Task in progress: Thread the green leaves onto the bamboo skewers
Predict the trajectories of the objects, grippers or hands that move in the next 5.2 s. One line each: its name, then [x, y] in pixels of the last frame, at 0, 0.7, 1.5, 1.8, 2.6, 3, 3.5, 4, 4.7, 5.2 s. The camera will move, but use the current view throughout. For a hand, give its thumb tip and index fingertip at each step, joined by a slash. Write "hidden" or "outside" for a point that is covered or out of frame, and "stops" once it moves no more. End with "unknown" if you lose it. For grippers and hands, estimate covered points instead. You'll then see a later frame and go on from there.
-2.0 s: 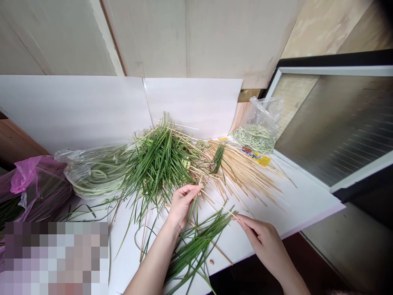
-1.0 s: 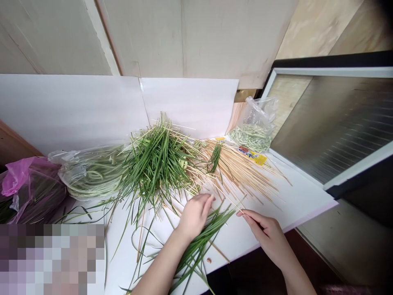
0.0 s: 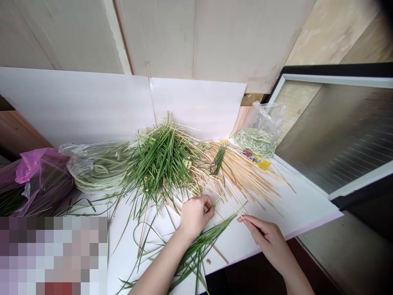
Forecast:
single green chive stalk: [205, 214] [201, 208] stops
left hand: [211, 209]/[212, 210] [206, 189]/[206, 189] [205, 188]/[205, 189] [205, 189]/[204, 191] [205, 188]/[204, 187] [205, 189]/[204, 191] [209, 192]/[205, 193] [208, 192]/[204, 189] [206, 190]/[203, 188] [207, 191]/[205, 193]
right hand: [246, 222]/[236, 218] [244, 222]/[235, 224] stops

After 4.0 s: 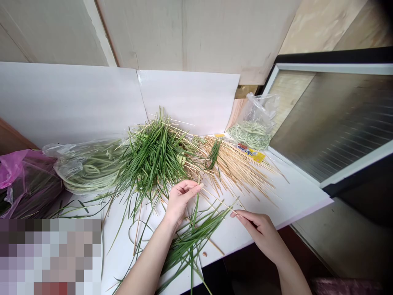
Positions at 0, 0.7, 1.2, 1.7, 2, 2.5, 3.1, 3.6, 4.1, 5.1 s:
single green chive stalk: [196, 205] [194, 205] [194, 205] [202, 210] [210, 222] hidden hidden hidden hidden hidden
single green chive stalk: hidden hidden hidden hidden hidden hidden [191, 211] [193, 202] [193, 203] [194, 209]
left hand: [202, 188]/[198, 185] [200, 185]/[197, 183] [201, 186]/[199, 188] [213, 198]/[209, 200] [224, 208]/[222, 209] [213, 200]/[214, 205] [206, 194]/[204, 192] [200, 184]/[201, 184] [200, 184]/[200, 184] [207, 190]/[204, 194]
right hand: [239, 215]/[230, 217] [239, 216]/[230, 219] [240, 216]/[231, 220] [234, 216]/[226, 222] [230, 215]/[224, 222] [238, 214]/[233, 221] stops

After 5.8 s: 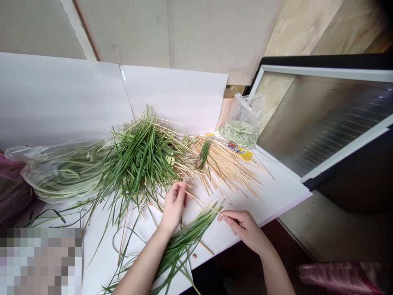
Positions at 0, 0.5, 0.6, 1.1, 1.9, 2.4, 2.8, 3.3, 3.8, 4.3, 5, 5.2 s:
bamboo skewer threaded with chives: [204, 204] [198, 205] [197, 201] [194, 197] [201, 200] [202, 200] [203, 203] [203, 203] [198, 201] [217, 200] stops
single green chive stalk: hidden [197, 214] [199, 208] [193, 203] [182, 203] [180, 205] [180, 210] [181, 210] [190, 218] hidden hidden hidden
left hand: [187, 184]/[192, 189] [207, 212]/[205, 213] [205, 209]/[203, 204] [199, 201]/[195, 198] [183, 182]/[183, 182] [186, 184]/[184, 186] [188, 187]/[183, 190] [189, 188]/[184, 193] [205, 204]/[197, 204] [202, 205]/[205, 202] [197, 218]/[204, 207] [195, 202]/[197, 203]
right hand: [224, 216]/[220, 225] [217, 216]/[211, 222] [217, 214]/[211, 218] [218, 213]/[212, 217] [220, 212]/[216, 222] [221, 211]/[216, 223] [221, 213]/[218, 224] [220, 214]/[215, 223] [213, 214]/[207, 221] [228, 213]/[223, 220] stops

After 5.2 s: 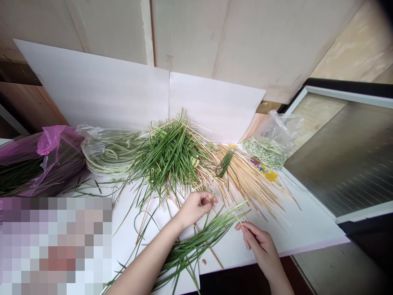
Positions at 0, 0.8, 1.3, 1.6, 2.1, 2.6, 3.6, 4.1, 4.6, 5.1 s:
bamboo skewer threaded with chives: [233, 209] [225, 208] [225, 208] [225, 209] [222, 209] [222, 209] [228, 208] [235, 206] [231, 203] [227, 206]
single green chive stalk: [208, 215] [202, 207] [201, 207] [201, 209] [203, 218] [207, 222] hidden hidden hidden hidden
single green chive stalk: hidden hidden hidden hidden hidden hidden [201, 210] [186, 194] [195, 204] [200, 203]
left hand: [213, 206]/[215, 208] [211, 189]/[209, 187] [211, 187]/[210, 191] [211, 189]/[209, 195] [223, 204]/[218, 207] [226, 208]/[219, 209] [215, 192]/[204, 198] [190, 162]/[188, 164] [218, 182]/[215, 182] [219, 183]/[216, 182]

